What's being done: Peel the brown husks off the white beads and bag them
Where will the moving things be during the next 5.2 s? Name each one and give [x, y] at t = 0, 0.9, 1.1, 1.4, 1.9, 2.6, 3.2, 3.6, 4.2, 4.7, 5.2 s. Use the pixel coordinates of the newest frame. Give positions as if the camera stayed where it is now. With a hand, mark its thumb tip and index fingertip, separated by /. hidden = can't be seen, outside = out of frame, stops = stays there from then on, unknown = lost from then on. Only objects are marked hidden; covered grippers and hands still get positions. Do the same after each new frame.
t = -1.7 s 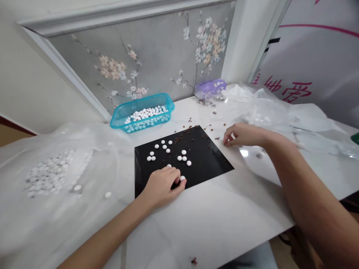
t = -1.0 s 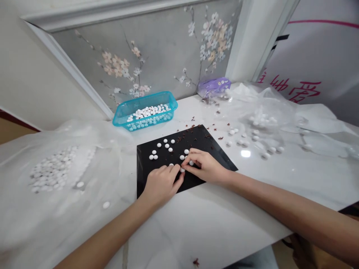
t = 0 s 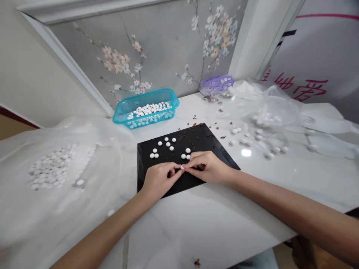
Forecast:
white bead: [182, 167] [181, 165] [181, 164] [185, 160] stops
white bead: [111, 213] [110, 210] [110, 210] [124, 200] [193, 174] [185, 166] [185, 167] [186, 169] [182, 167] [181, 168] [168, 155]
left hand: [180, 170]/[179, 171] [146, 184]/[137, 173] [118, 207]/[112, 203] [130, 204]/[124, 198] [189, 174]/[187, 172] [181, 169]/[181, 165] [183, 169]/[183, 167] [183, 170]/[183, 168] [179, 166]/[182, 170] [180, 167]/[182, 173] [169, 159]/[167, 158]
right hand: [187, 169]/[183, 172] [187, 169]/[177, 163] [185, 168]/[175, 162] [210, 130]/[202, 128] [219, 126]/[214, 126] [187, 162]/[196, 155] [186, 164]/[198, 159] [187, 166]/[194, 160] [184, 173]/[183, 169] [185, 171]/[194, 178] [201, 137]/[200, 136]

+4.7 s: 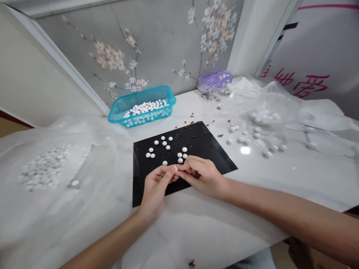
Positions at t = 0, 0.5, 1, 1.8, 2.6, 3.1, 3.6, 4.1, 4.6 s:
white bead: [175, 169] [162, 156] [168, 158] stops
white bead: [153, 155] hidden hidden hidden [182, 181] [181, 181] [181, 179] [180, 178] [176, 176]
left hand: [175, 168]/[177, 173] [164, 159]/[162, 158] [163, 159]/[162, 155] [154, 160]/[158, 158] [185, 185]/[181, 159] [185, 185]/[178, 151] [185, 184]/[178, 151] [182, 182]/[184, 169] [178, 177]/[183, 174]
right hand: [180, 172]/[189, 178] [197, 136]/[196, 135] [205, 128]/[203, 128] [205, 129]/[201, 131] [183, 173]/[189, 163] [182, 179]/[192, 168] [182, 181]/[193, 171] [198, 147]/[204, 145] [222, 136]/[221, 139]

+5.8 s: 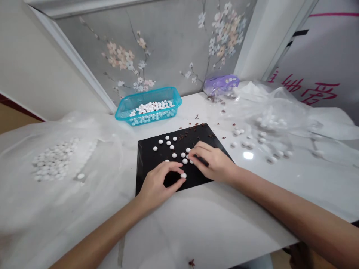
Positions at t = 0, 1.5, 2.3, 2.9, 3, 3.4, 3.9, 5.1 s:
white bead: [183, 176] [182, 175] [181, 172] [178, 166] [178, 166] [178, 166] hidden hidden
white bead: [155, 149] [155, 149] [155, 149] [155, 149] [155, 149] [157, 152] [185, 179] [186, 180]
left hand: [180, 175]/[179, 165] [183, 178]/[178, 165] [180, 174]/[182, 171] [155, 154]/[157, 147] [153, 153]/[154, 146] [156, 153]/[156, 152] [184, 182]/[184, 171] [185, 182]/[182, 171]
right hand: [193, 157]/[190, 159] [189, 176]/[183, 178] [199, 146]/[195, 148] [202, 139]/[197, 137] [201, 139]/[196, 136] [200, 140]/[199, 144] [191, 167]/[193, 171] [190, 177]/[190, 180]

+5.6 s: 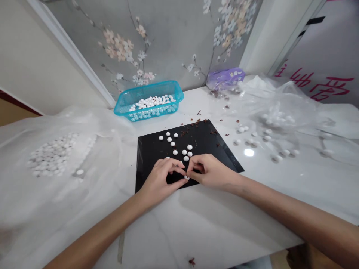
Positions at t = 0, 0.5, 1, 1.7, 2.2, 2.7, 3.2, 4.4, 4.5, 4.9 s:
white bead: [187, 177] [187, 177] [187, 176] [187, 178] [186, 179] [187, 177] [186, 177] [182, 167] [182, 163] [181, 161]
white bead: [161, 138] [161, 138] [161, 138] [161, 138] [161, 138] [161, 138] [161, 138] [161, 138] [161, 138] [165, 145]
left hand: [186, 179]/[182, 169] [185, 179]/[181, 170] [186, 179]/[181, 168] [186, 180]/[182, 169] [185, 180]/[181, 170] [186, 180]/[182, 169] [186, 179]/[183, 169] [181, 171]/[184, 166] [176, 167]/[179, 160] [163, 146]/[165, 137]
right hand: [190, 176]/[193, 177] [187, 175]/[192, 177] [189, 173]/[192, 174] [189, 175]/[190, 178] [190, 177]/[191, 177] [186, 172]/[192, 168] [189, 178]/[193, 172] [215, 145]/[212, 147] [214, 145]/[211, 147] [203, 143]/[201, 145]

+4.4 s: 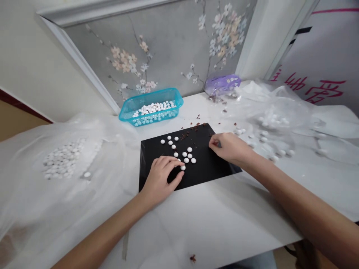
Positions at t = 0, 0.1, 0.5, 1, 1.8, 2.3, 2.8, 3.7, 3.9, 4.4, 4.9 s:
white bead: [163, 141] [163, 141] [167, 148] [173, 157] [182, 166] [183, 168] [183, 168] [193, 161] stops
left hand: [181, 172]/[184, 167] [177, 167]/[180, 161] [165, 148]/[167, 140] [171, 157]/[172, 155] [183, 169]/[181, 169] [183, 170]/[181, 168] [184, 171]/[182, 169] [164, 157]/[164, 149] [172, 163]/[173, 148] [171, 145]/[175, 137] [166, 142]/[171, 138]
right hand: [214, 147]/[212, 149] [213, 147]/[210, 149] [202, 145]/[200, 147] [192, 153]/[194, 157] [186, 165]/[190, 170] [183, 166]/[191, 170] [183, 168]/[190, 172] [217, 129]/[214, 124] [207, 133]/[203, 127] [196, 136]/[195, 128] [200, 134]/[196, 126]

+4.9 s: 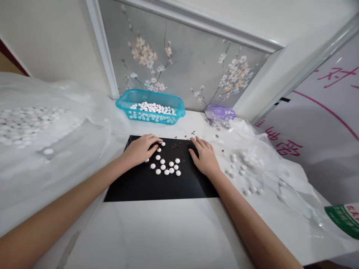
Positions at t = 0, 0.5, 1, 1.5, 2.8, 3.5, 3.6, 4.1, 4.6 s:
white bead: [163, 143] [161, 147] [164, 142] [176, 162] [168, 181] [167, 179] [169, 179] stops
white bead: [160, 143] [160, 143] [160, 143] [160, 143] [160, 143] [160, 143] [160, 143] [178, 142] [193, 142]
left hand: [158, 145]/[163, 143] [159, 145]/[162, 146] [163, 144]/[165, 143] [173, 164]/[173, 161] [169, 182]/[167, 185] [167, 180]/[166, 180] [167, 177]/[167, 174] [192, 127]/[193, 123] [194, 146]/[194, 142]
right hand: [191, 149]/[190, 140] [199, 150]/[191, 150] [199, 150]/[193, 148] [199, 149]/[195, 146] [180, 191]/[181, 191] [187, 167]/[187, 164] [191, 153]/[192, 147] [189, 147]/[193, 139] [200, 146]/[195, 145]

